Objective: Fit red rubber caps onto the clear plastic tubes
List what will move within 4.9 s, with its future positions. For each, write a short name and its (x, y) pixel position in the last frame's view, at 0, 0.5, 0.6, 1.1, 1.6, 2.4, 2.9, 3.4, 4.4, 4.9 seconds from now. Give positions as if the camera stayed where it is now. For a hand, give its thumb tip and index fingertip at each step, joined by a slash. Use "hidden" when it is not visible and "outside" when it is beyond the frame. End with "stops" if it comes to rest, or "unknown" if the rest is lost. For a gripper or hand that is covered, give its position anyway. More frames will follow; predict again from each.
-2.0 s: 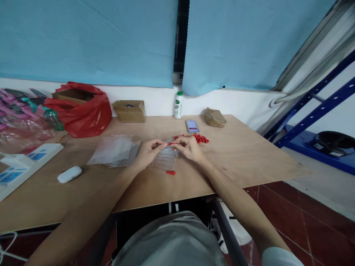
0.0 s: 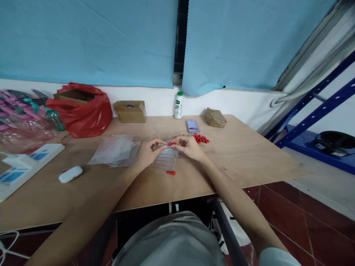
red rubber cap: (171, 144) (169, 145) (169, 145) (177, 161) (170, 175) (173, 173) stops
clear plastic tube: (165, 145) (164, 146) (164, 146) (167, 163) (161, 173) (164, 171) stops
red rubber cap: hidden hidden hidden hidden hidden hidden hidden (185, 143) (169, 142) (169, 145)
clear plastic tube: hidden hidden hidden hidden hidden hidden hidden (163, 154) (164, 144) (164, 145)
left hand: (166, 146)/(166, 145) (168, 147)/(167, 147) (168, 146)/(167, 146) (163, 153)/(163, 155) (161, 168)/(162, 168) (157, 165)/(158, 166) (158, 163)/(161, 162) (161, 161)/(164, 159) (164, 146)/(166, 145) (165, 146)/(165, 147)
right hand: (172, 148)/(170, 144) (171, 147)/(171, 147) (171, 146)/(171, 147) (177, 163)/(177, 163) (170, 181)/(171, 173) (171, 176)/(177, 170) (183, 149)/(181, 148) (188, 146)/(183, 145) (172, 144)/(170, 142) (169, 147)/(169, 146)

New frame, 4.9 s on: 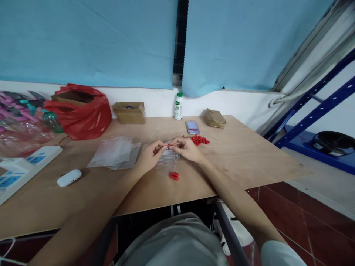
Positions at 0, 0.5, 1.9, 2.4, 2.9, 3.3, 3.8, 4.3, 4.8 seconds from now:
right hand: (170, 148)/(170, 147) (170, 147)/(170, 148) (173, 145)/(171, 144) (171, 148)/(171, 148) (170, 149)/(170, 150) (171, 147)/(170, 148) (173, 152)/(171, 150) (174, 153)/(172, 151) (173, 156)/(173, 154)

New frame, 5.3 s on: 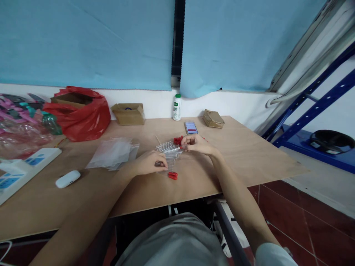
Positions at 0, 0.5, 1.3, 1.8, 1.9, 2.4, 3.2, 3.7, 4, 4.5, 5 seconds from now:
red rubber cap: (172, 173) (172, 174) (176, 168) (175, 169) (176, 169) hidden hidden (177, 161) stops
clear plastic tube: (164, 171) (163, 173) (167, 167) (166, 168) (166, 169) hidden hidden (168, 160) stops
left hand: (167, 168)/(166, 170) (165, 171)/(166, 172) (161, 167)/(162, 166) (159, 164)/(160, 164) (159, 162)/(160, 162) (162, 158)/(163, 156) (157, 145)/(157, 145) (162, 148)/(162, 147) (164, 147)/(166, 144) (164, 142)/(165, 141) (164, 142)/(165, 141)
right hand: (184, 149)/(183, 148) (181, 163)/(183, 160) (175, 171)/(176, 170) (173, 172)/(176, 170) (171, 172)/(176, 169) (166, 177)/(166, 173) (169, 164)/(169, 162) (182, 134)/(181, 134) (181, 140)/(186, 139) (183, 139)/(184, 139) (170, 141)/(170, 140)

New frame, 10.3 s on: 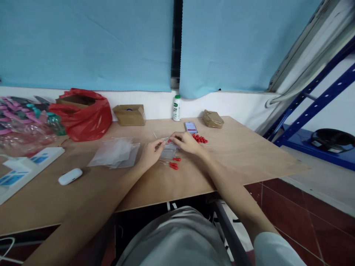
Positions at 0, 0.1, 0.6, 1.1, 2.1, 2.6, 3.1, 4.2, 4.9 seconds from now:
left hand: (165, 143)/(167, 145) (165, 143)/(167, 144) (166, 143)/(167, 143) (164, 145)/(165, 144) (164, 144)/(166, 143) (163, 144)/(166, 144) (163, 145)/(165, 148) (163, 145)/(165, 149) (151, 133)/(157, 136)
right hand: (171, 139)/(171, 143) (171, 138)/(171, 142) (171, 139)/(171, 142) (169, 141)/(170, 143) (171, 144)/(169, 143) (168, 145)/(168, 144) (168, 147)/(168, 147) (166, 148)/(166, 147) (168, 138)/(168, 137)

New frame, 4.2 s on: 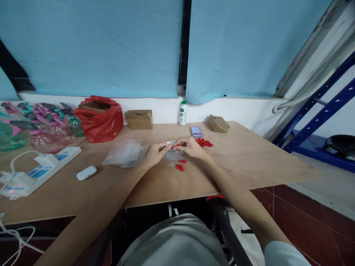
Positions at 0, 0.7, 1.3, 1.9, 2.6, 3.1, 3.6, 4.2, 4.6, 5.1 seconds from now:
red rubber cap: (177, 146) (178, 137) (174, 142) (171, 142) stops
clear plastic tube: (170, 146) (168, 140) (166, 141) stops
left hand: (170, 147)/(171, 151) (159, 135)/(165, 138) (152, 134)/(156, 139) (150, 135)/(152, 141) (150, 135)/(154, 142) (149, 135)/(153, 142) (150, 135)/(153, 142) (152, 135)/(154, 142) (150, 135)/(156, 138) (150, 135)/(153, 141)
right hand: (173, 149)/(173, 148) (175, 140)/(175, 139) (171, 144)/(171, 142) stops

